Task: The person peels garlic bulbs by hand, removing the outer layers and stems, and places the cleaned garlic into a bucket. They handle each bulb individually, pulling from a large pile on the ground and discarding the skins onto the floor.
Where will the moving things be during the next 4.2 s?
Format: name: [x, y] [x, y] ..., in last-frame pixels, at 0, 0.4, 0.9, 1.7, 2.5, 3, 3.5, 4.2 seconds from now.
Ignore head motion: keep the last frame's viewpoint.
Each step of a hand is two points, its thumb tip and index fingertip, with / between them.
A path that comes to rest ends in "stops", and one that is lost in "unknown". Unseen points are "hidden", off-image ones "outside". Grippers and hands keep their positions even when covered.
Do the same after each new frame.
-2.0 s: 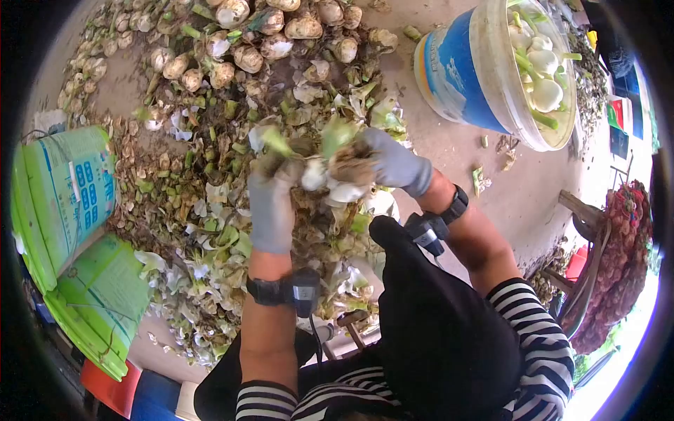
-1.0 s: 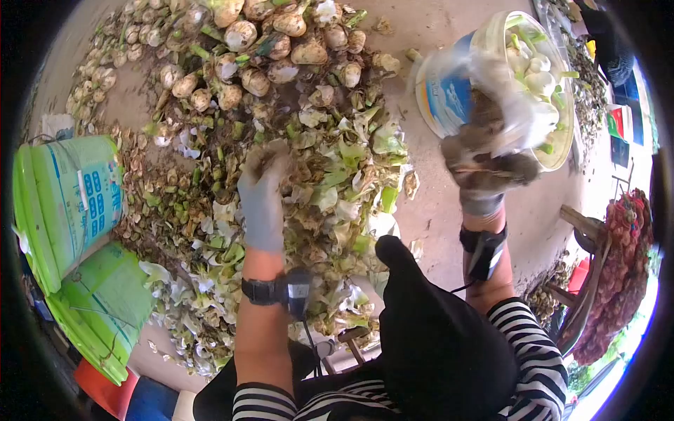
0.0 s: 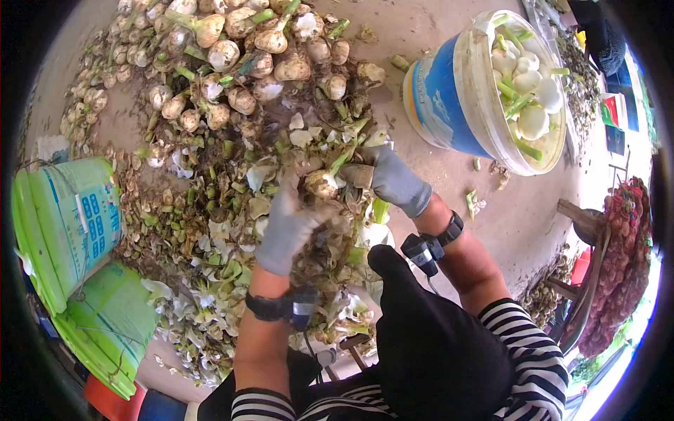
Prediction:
garlic bulb: [321, 184] [309, 178] [299, 190] [279, 187] [498, 58] stops
garlic bulb: [371, 73] [371, 73] [371, 73] [371, 73] [372, 74] [317, 154] [313, 193] [300, 194]
left hand: [336, 202]/[322, 170] [293, 187]/[305, 172] [279, 181]/[293, 173] [257, 185]/[274, 174] [304, 160]/[304, 150] [334, 177]/[312, 144] [324, 214]/[314, 174] [304, 199]/[293, 176]
right hand: [342, 173]/[336, 168] [339, 189]/[332, 183] [349, 263]/[324, 257] [367, 206]/[348, 165] [385, 97]/[376, 86] [325, 151]/[319, 131] [342, 185]/[345, 181] [342, 207]/[331, 197]

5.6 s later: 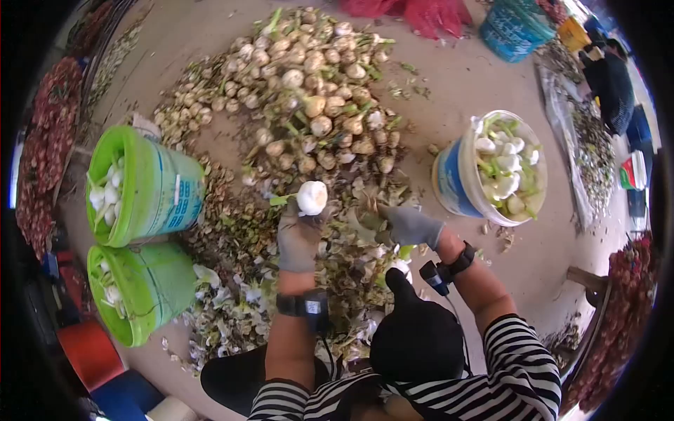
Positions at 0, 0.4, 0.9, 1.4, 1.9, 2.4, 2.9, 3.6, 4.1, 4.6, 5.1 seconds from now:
garlic bulb: [312, 197] [264, 213] hidden hidden hidden hidden hidden hidden hidden hidden hidden
garlic bulb with green stem: [354, 124] [354, 124] [354, 124] [354, 124] [350, 126] [375, 195] [354, 208] [331, 210] [341, 220] [345, 217] [346, 224]
left hand: [287, 200]/[304, 189] [235, 221]/[248, 206] [279, 235]/[280, 221] [355, 218]/[351, 208] [358, 139]/[345, 122] [386, 197]/[385, 178] [352, 203]/[358, 193] [323, 199]/[337, 196] [333, 209]/[337, 203] [334, 210]/[339, 203] [338, 215]/[340, 207]
right hand: [379, 236]/[373, 216] [345, 214]/[343, 205] [331, 220]/[323, 204] [355, 223]/[343, 228] [385, 188]/[386, 194] [388, 178]/[385, 176] [385, 207]/[381, 201] [378, 224]/[367, 219] [365, 228]/[364, 224] [375, 223]/[367, 217] [356, 225]/[361, 220]

